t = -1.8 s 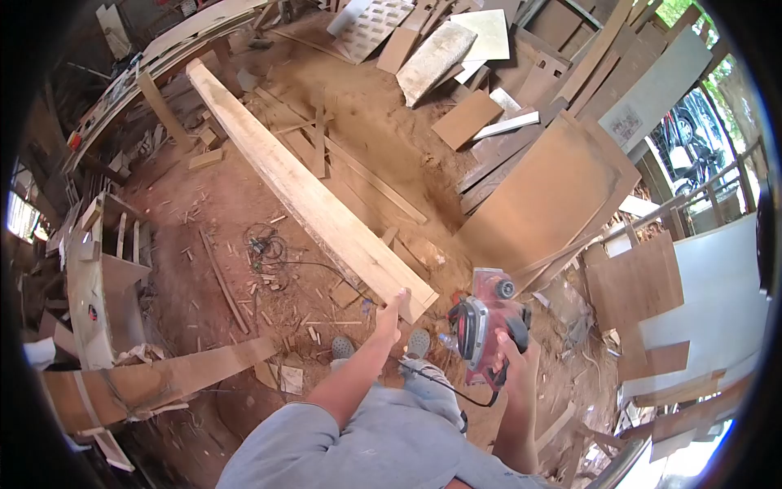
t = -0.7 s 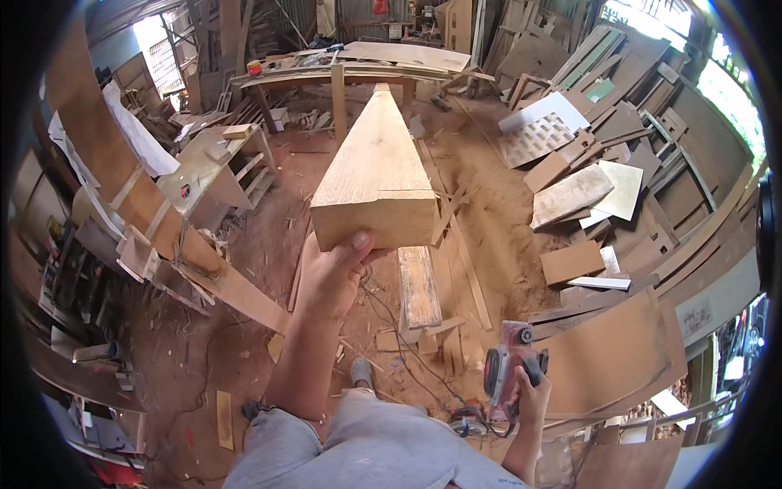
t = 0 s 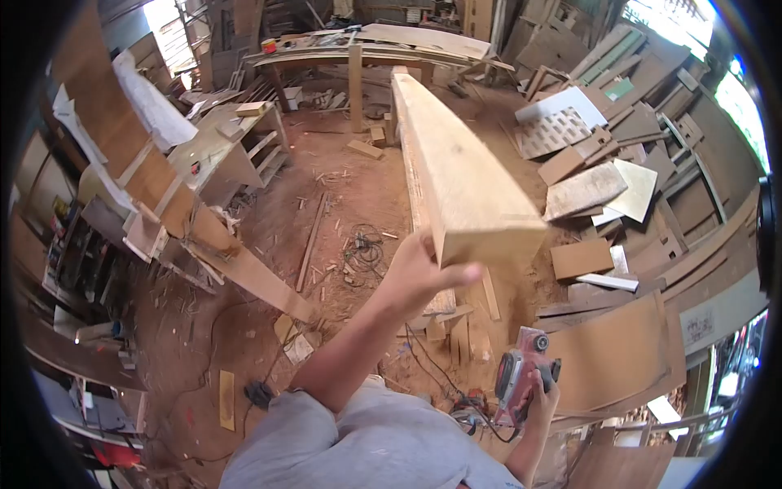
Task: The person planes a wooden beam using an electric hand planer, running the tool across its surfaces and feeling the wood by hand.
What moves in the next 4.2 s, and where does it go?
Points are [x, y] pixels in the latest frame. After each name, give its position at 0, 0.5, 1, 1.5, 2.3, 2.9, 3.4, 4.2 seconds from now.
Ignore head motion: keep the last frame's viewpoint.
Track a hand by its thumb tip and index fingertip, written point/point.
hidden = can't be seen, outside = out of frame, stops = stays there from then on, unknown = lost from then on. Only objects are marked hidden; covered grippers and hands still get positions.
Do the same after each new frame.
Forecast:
long wooden beam: [462, 171] [433, 227] [415, 170] stops
red electric hand planer: [524, 378] [511, 379] [516, 328] [458, 328] [433, 254] [417, 158] [423, 195] [437, 256]
black power cord: [440, 372] [440, 372] [441, 384] [379, 349] [377, 273] [387, 205] [382, 159] [401, 177]
left hand: [473, 271]/[475, 231] [441, 339]/[446, 344] [394, 371]/[381, 377] [324, 326]/[313, 332] [323, 279]/[313, 289] [328, 243]/[317, 255] [342, 217]/[330, 226] [379, 230]/[369, 232]
right hand: [535, 370]/[532, 384] [526, 379]/[521, 385] [552, 335]/[535, 335] [457, 336]/[466, 342] [435, 251]/[445, 242] [420, 143]/[428, 142] [427, 184]/[435, 181] [437, 263]/[449, 251]

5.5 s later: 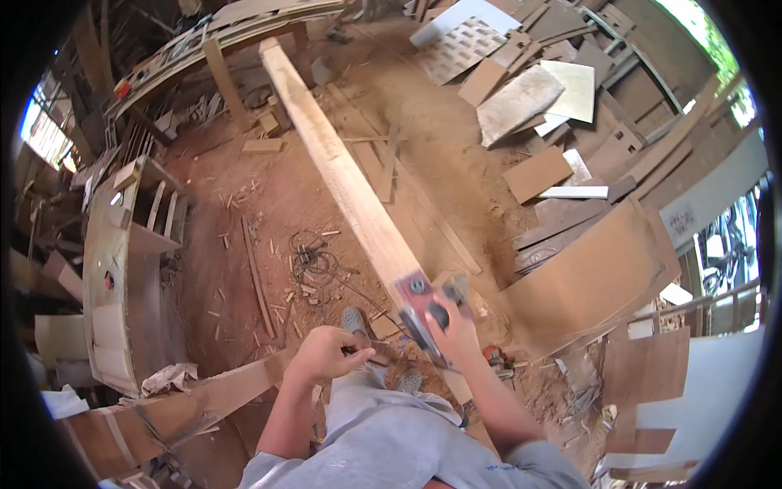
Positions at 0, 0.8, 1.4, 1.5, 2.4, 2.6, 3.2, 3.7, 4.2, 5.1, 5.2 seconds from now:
red electric hand planer: [428, 315] [413, 285] [362, 209] [373, 225] [452, 346] [420, 296] [348, 185] [310, 120] [291, 94] [265, 49] [264, 46]
black power cord: [409, 364] [404, 347] [379, 292] [392, 311] [421, 385] [387, 332] [316, 217] [299, 159] [284, 114] [260, 65] [257, 63]
left hand: [371, 356]/[357, 356] [356, 341]/[342, 340] [336, 321]/[325, 323] [342, 332]/[331, 333] [375, 353]/[361, 352] [336, 300]/[325, 302] [279, 206]/[267, 211] [262, 178]/[252, 185] [266, 132]/[257, 141] [241, 76]/[240, 81] [239, 73]/[237, 78]
right hand: [430, 317]/[438, 296] [412, 287]/[421, 268] [357, 194]/[367, 181] [369, 214]/[378, 199] [458, 359]/[467, 338] [426, 304]/[434, 282] [350, 181]/[358, 167] [307, 108]/[316, 101] [286, 83]/[294, 78] [266, 42]/[272, 40] [264, 39]/[270, 36]

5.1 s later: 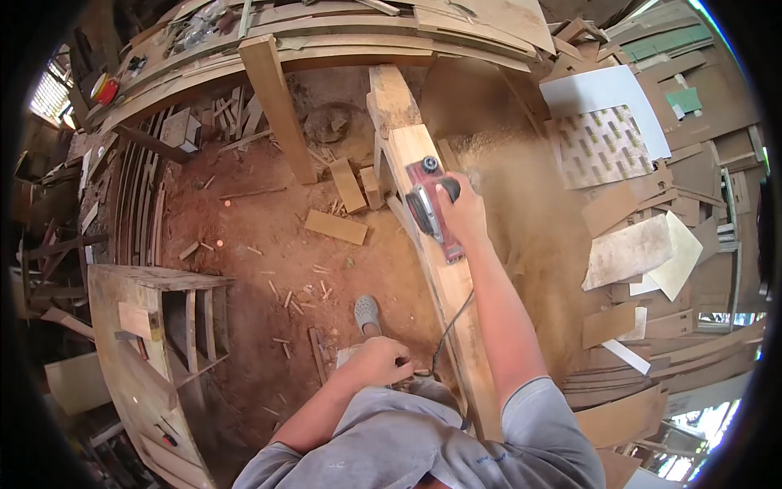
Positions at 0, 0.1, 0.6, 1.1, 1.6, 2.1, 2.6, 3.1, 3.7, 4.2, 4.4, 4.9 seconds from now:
red electric hand planer: [435, 205] [424, 178] [426, 167] [495, 338] [451, 187] [418, 127] [497, 344] [461, 204] [438, 166] [502, 344] [496, 310] [449, 185]
black power cord: [448, 325] [435, 299] [441, 281] [476, 382] [452, 281] [438, 238] [479, 350] [459, 281] [446, 255] [484, 363] [480, 347] [442, 259]
left hand: [413, 366]/[403, 362] [403, 348]/[392, 345] [407, 332]/[394, 333] [451, 345]/[433, 345] [425, 266]/[408, 268] [413, 260]/[396, 261] [459, 315]/[441, 316] [438, 290]/[419, 289] [427, 294]/[409, 294] [458, 326]/[440, 325] [454, 317]/[435, 317] [417, 262]/[398, 266]
right hand: [440, 187]/[451, 174] [429, 157]/[439, 146] [428, 149]/[439, 138] [495, 353]/[508, 332] [450, 196]/[462, 177] [418, 113]/[429, 103] [500, 362]/[514, 341] [460, 213]/[470, 193] [440, 155]/[449, 143] [504, 363]/[518, 341] [497, 327]/[511, 306] [455, 188]/[465, 171]

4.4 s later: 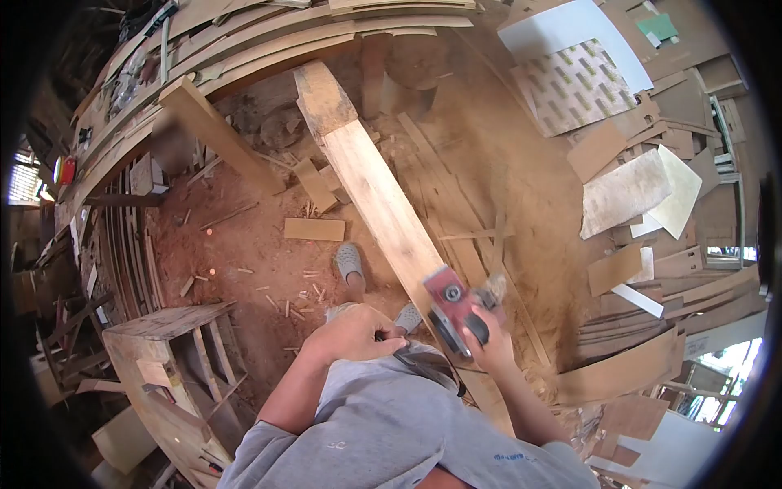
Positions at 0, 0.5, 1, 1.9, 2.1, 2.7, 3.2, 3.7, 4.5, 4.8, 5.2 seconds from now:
red electric hand planer: [461, 314] [382, 193] [342, 133] [473, 360] [452, 327] [355, 169] [339, 162] [471, 368] [380, 216] [343, 154] [322, 130]
black power cord: [434, 370] [377, 287] [365, 238] [438, 387] [433, 361] [370, 276] [352, 266] [430, 388] [382, 300] [363, 266] [344, 242]
left hand: [400, 344]/[384, 345] [351, 298]/[336, 302] [348, 298]/[332, 298] [414, 364]/[392, 363] [407, 356]/[385, 355] [343, 301]/[329, 304] [340, 313]/[324, 316] [408, 366]/[388, 364] [352, 309]/[333, 308] [336, 288]/[320, 288] [332, 299]/[319, 298]
right hand: [465, 332]/[477, 308] [389, 196]/[397, 173] [339, 113]/[351, 99] [479, 380]/[489, 358] [455, 345]/[465, 321] [353, 164]/[364, 141] [333, 148]/[346, 130] [474, 389]/[485, 366] [383, 231]/[392, 203] [342, 158]/[351, 136] [316, 115]/[328, 100]

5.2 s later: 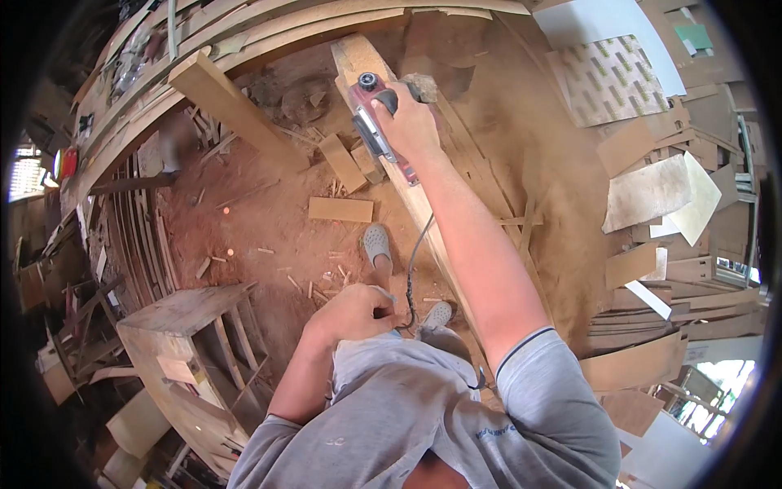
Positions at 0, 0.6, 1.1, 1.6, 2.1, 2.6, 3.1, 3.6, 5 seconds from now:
red electric hand planer: [382, 125] [514, 378] [521, 385] [483, 287] [534, 393] [535, 406] [495, 329] [518, 421] [531, 439]
black power cord: [412, 259] [505, 441] [509, 436] [490, 386] [520, 442] [530, 455] [508, 428] [511, 473] [520, 488]
left hand: [400, 322]/[383, 318] [480, 440]/[462, 439] [484, 437]/[468, 434] [464, 432]/[447, 429] [510, 459]/[498, 459] [510, 464]/[499, 466] [498, 466]/[491, 466] outside outside
right hand: [377, 107]/[390, 89] [511, 390]/[524, 373] [520, 396]/[533, 380] [489, 280]/[497, 252] [535, 394]/[545, 377] [535, 407]/[544, 393] [498, 324]/[509, 299] [525, 420]/[532, 408] [537, 441]/[545, 430]

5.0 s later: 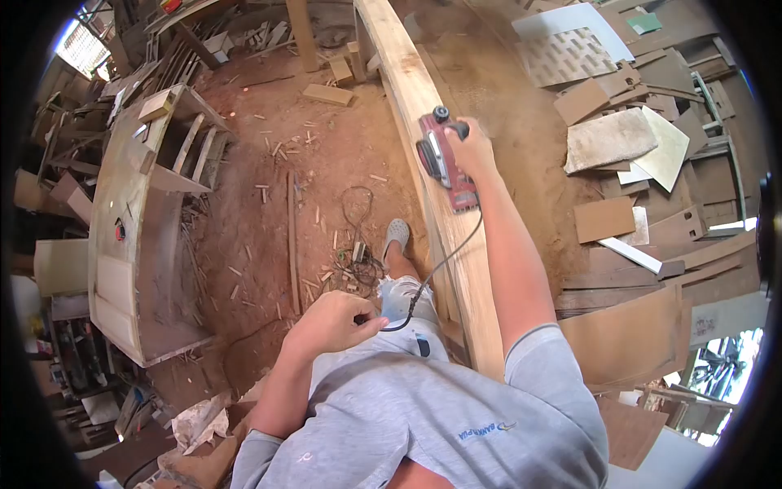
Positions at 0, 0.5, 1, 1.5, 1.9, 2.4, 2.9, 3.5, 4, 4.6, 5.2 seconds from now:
red electric hand planer: [446, 156] [515, 389] [499, 284] [453, 158] [501, 300] [525, 455] [517, 361] [478, 266] [520, 468] [510, 406] [477, 262]
black power cord: [434, 269] [478, 413] [472, 373] [441, 306] [469, 364] outside [499, 438] [478, 397] outside [494, 473] [474, 392]
left hand: [385, 326]/[366, 325] [434, 374]/[415, 367] [425, 375]/[408, 369] [402, 382]/[387, 381] [435, 410]/[419, 406] [496, 475]/[482, 471] [467, 456]/[451, 452] [455, 439]/[438, 437] outside [468, 485]/[451, 483] [444, 446]/[426, 447]
right hand: [449, 133]/[459, 124] [519, 405]/[533, 387] [507, 281]/[518, 261] [453, 128]/[463, 122] [511, 294]/[521, 274] [523, 471]/[536, 456] [523, 362]/[534, 342] [482, 244]/[494, 224] [519, 477]/[533, 463] [512, 407]/[525, 389] [480, 236]/[493, 218]

